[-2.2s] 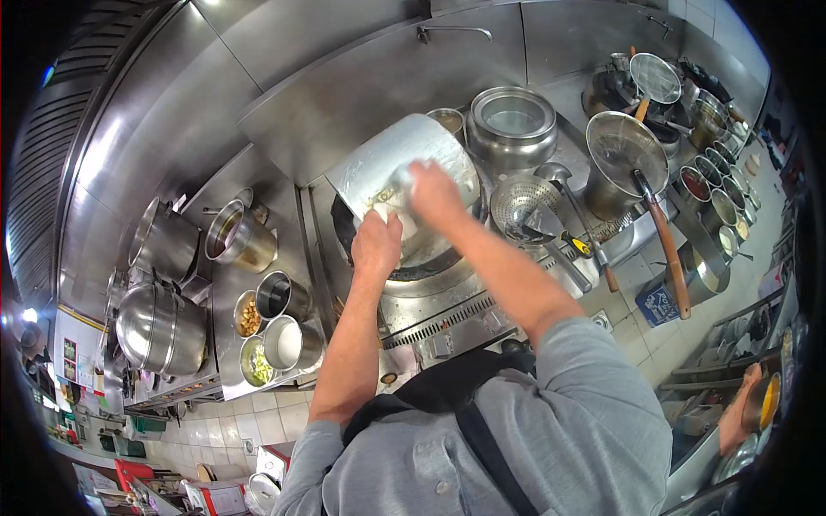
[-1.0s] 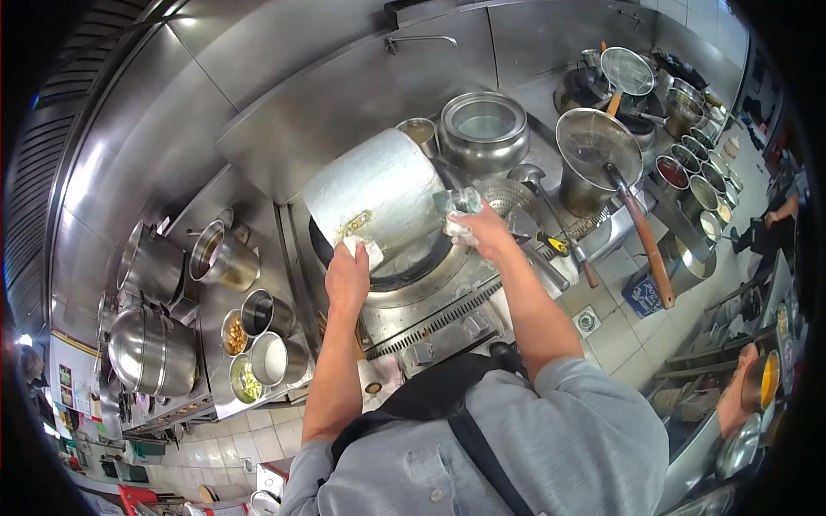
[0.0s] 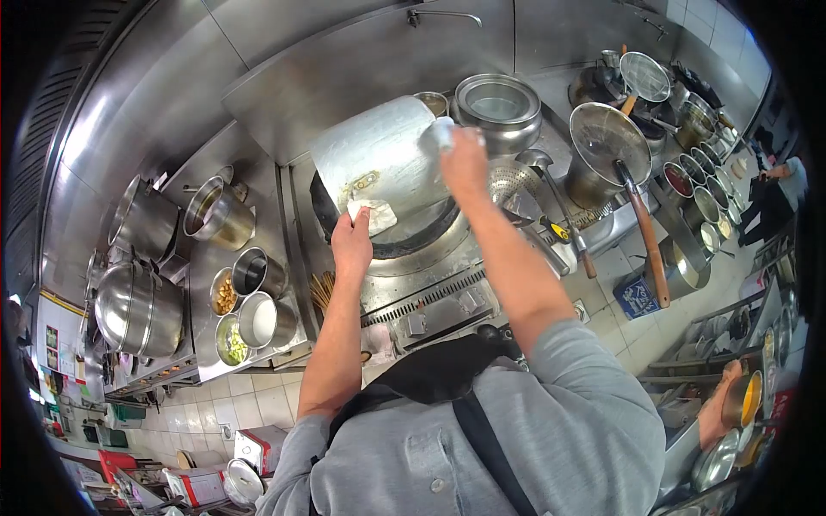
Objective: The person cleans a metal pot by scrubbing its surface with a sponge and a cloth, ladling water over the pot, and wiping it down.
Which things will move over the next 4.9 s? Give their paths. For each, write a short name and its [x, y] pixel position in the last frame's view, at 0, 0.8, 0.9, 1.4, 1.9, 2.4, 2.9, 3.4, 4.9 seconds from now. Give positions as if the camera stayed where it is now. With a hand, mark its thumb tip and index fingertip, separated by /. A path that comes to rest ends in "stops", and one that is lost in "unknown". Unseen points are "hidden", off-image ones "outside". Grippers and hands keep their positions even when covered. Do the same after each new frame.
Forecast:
soapy green scouring sponge: [448, 134] [430, 108] [435, 116] [432, 145] [489, 161] [408, 137] [409, 140] [463, 122] [370, 148]
right hand: [448, 149]/[452, 131] [431, 105]/[429, 106] [437, 107]/[432, 109] [427, 158]/[443, 139] [477, 161]/[476, 156] [410, 147]/[416, 133] [414, 149]/[423, 133] [460, 129]/[470, 116] [387, 153]/[373, 141]

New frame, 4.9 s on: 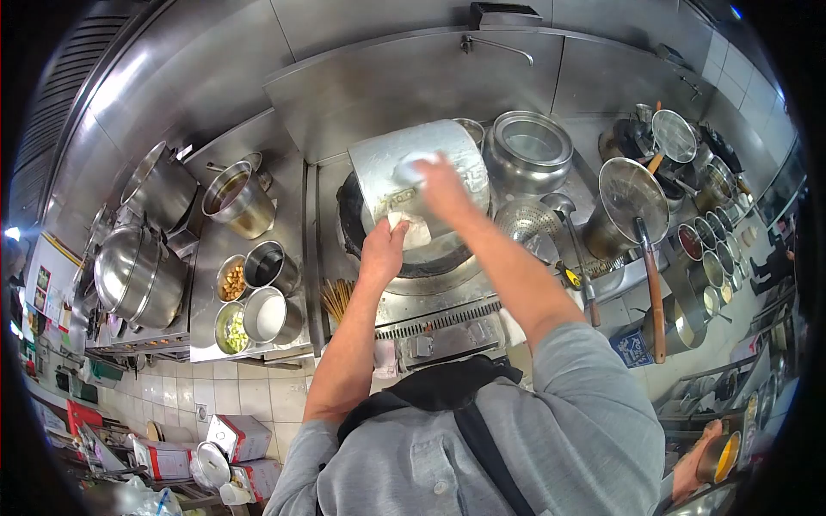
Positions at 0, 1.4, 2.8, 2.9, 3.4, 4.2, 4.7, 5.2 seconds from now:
white cloth: [412, 230] [401, 220] [391, 198] [390, 201] [343, 298] [445, 290] [468, 272] [463, 282]
soapy green scouring sponge: [413, 169] [390, 160] [581, 281] [579, 285] [573, 298] [551, 237] [539, 242] [509, 253]
left hand: [404, 224]/[393, 232] [394, 213]/[385, 222] [384, 184]/[373, 193] [382, 190]/[372, 198] [319, 289]/[341, 278] [425, 276]/[464, 279] [460, 261]/[477, 260] [461, 273]/[459, 274]
right hand: [428, 177]/[417, 162] [400, 171]/[387, 158] [586, 278]/[579, 274] [584, 283]/[577, 279] [583, 298]/[566, 286] [566, 231]/[547, 229] [547, 241]/[535, 233] [518, 245]/[503, 244]

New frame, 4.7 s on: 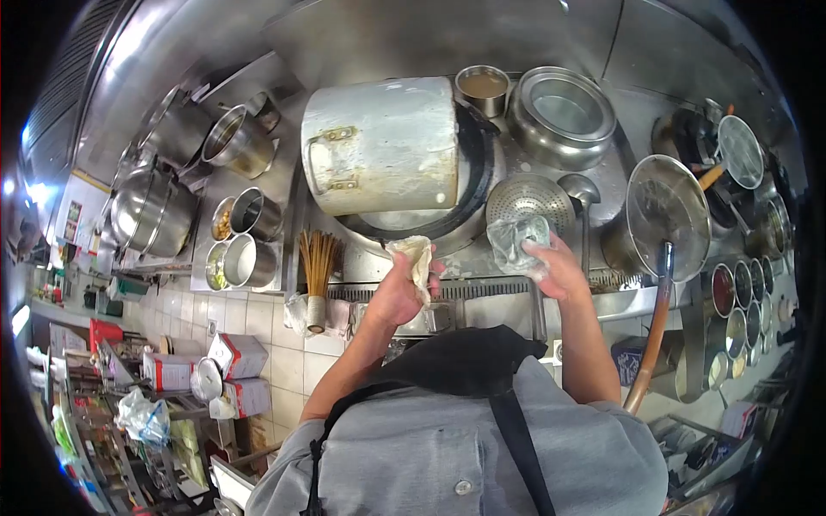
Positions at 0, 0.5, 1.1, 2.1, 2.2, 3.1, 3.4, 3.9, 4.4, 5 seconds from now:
white cloth: [414, 262] [416, 268] [418, 267] [431, 265] [432, 263] [425, 259] [428, 267] [443, 256] [489, 246] [518, 243]
soapy green scouring sponge: [519, 243] [468, 249] [461, 256] [461, 262] [458, 261] [453, 253] [455, 262] [473, 253] [511, 242] [531, 229]
long steel ladle with wooden grip: [586, 237] [586, 237] [586, 237] [586, 237] [586, 237] [586, 237] [586, 237] [586, 237] [584, 243] [592, 195]
left hand: [404, 249]/[433, 249] [411, 259]/[417, 256] [441, 261]/[452, 252] [446, 259]/[459, 252] [450, 259]/[464, 249] [442, 258]/[448, 247] [450, 265]/[456, 255] [468, 255]/[475, 243] [509, 238]/[512, 234] [381, 215]/[385, 215]
right hand: [527, 245]/[519, 228] [479, 245]/[466, 237] [473, 248]/[468, 241] [475, 276]/[492, 269] [474, 278]/[490, 270] [460, 271]/[466, 254] [489, 262]/[488, 249] [559, 259]/[566, 251] [581, 276]/[589, 269] [581, 248]/[589, 234]

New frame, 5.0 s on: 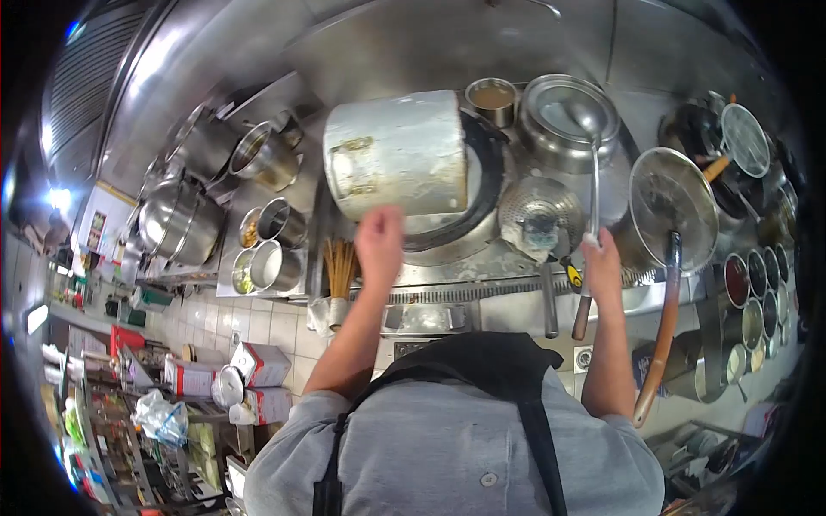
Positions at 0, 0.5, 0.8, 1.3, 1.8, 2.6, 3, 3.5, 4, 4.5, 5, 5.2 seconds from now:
large aluminum stockpot: [395, 154] [395, 154] [395, 154] [395, 154] [395, 154] [402, 155] [401, 148] [392, 153] [385, 154] [369, 153] [410, 141] [416, 146]
white cloth: [529, 241] [529, 241] [536, 243] [536, 232] [320, 231] [334, 186] [333, 123] [346, 97] [342, 96] [344, 85] [370, 74] [372, 75]
long steel ladle with wooden grip: [595, 191] [582, 219] [599, 253] [596, 256] [538, 262] [495, 267] [488, 228] [495, 195] [465, 223] [473, 246] [529, 249] [537, 249]
left hand: [396, 213]/[400, 214] [490, 260]/[489, 255] [516, 232]/[518, 224] [530, 218]/[520, 207] [316, 243]/[308, 245] [337, 175]/[344, 180] [334, 120]/[341, 117] [344, 96]/[353, 100] [345, 93]/[348, 99] [347, 82]/[342, 89] [370, 67]/[368, 79] [369, 69]/[371, 80]
right hand: [587, 242]/[594, 228] [575, 265]/[575, 250] [588, 308]/[589, 290] [589, 307]/[587, 290] [542, 314]/[541, 297] [503, 300]/[498, 289] [490, 254]/[489, 249] [482, 225]/[483, 229] [450, 234]/[448, 242] [484, 248]/[466, 253] [538, 256]/[517, 254] [549, 255]/[525, 252]

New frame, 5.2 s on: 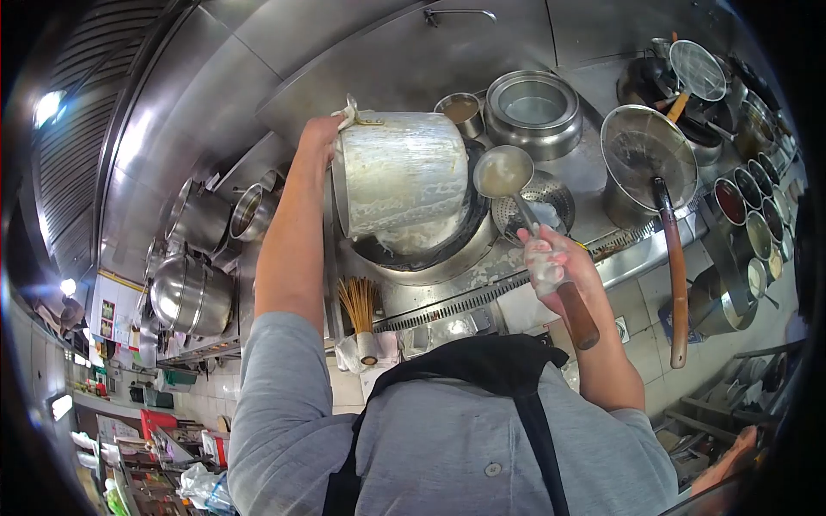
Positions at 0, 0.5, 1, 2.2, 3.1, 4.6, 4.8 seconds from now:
white cloth: [346, 116] [344, 121] [374, 113] [358, 125] [333, 138] [347, 232] [347, 231]
long steel ladle with wooden grip: [530, 222] [504, 181] [503, 160] [502, 195] [514, 170] [362, 157] [365, 159]
left hand: [343, 111]/[346, 121] [339, 119]/[347, 121] [363, 101]/[367, 93] [350, 125]/[355, 131] [331, 139]/[338, 140] [340, 232]/[337, 230] [338, 229]/[336, 226]
right hand: [544, 227]/[523, 231] [525, 180]/[496, 188] [514, 154]/[492, 162] [519, 199]/[491, 203] [530, 172]/[509, 175] [365, 157]/[359, 167] [364, 167]/[362, 173]

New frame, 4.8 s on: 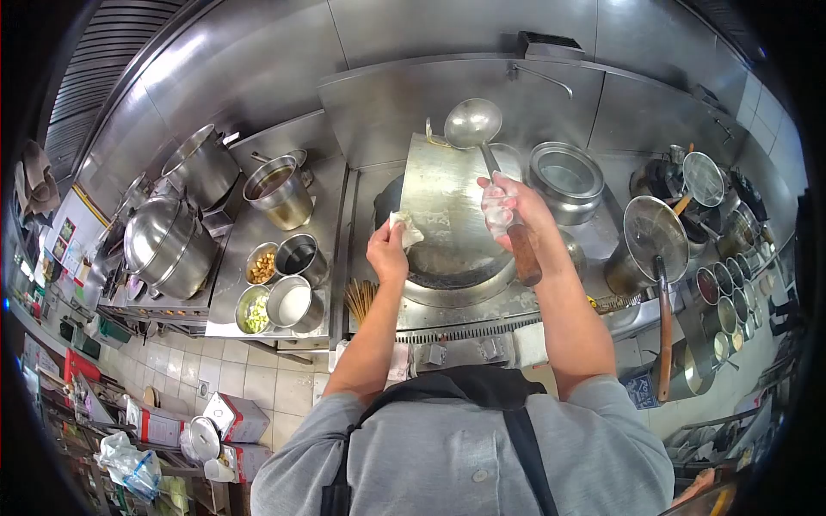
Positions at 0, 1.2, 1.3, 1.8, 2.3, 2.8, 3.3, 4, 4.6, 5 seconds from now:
white cloth: [407, 230] [403, 224] [384, 237] [350, 318] [365, 300] [362, 321] [407, 210] [414, 159] [414, 152] [413, 143]
long steel ladle with wooden grip: [492, 168] [568, 224] [584, 236] [578, 261] [516, 294] [494, 291] [484, 295] [465, 286] [508, 271] [516, 298]
left hand: [400, 225]/[395, 222] [398, 217]/[392, 223] [375, 225]/[383, 227] [336, 314]/[349, 307] [353, 301]/[365, 291] [348, 319]/[360, 308] [397, 209]/[390, 205] [400, 159]/[392, 158] [400, 151]/[394, 152] [402, 139]/[398, 144]
right hand: [494, 174]/[478, 179] [566, 256]/[559, 248] [582, 264]/[576, 258] [587, 306]/[580, 296] [534, 333]/[538, 319] [504, 311]/[507, 311] [490, 309]/[490, 312] [467, 297]/[462, 298] [553, 293]/[543, 272] [528, 334]/[526, 332]

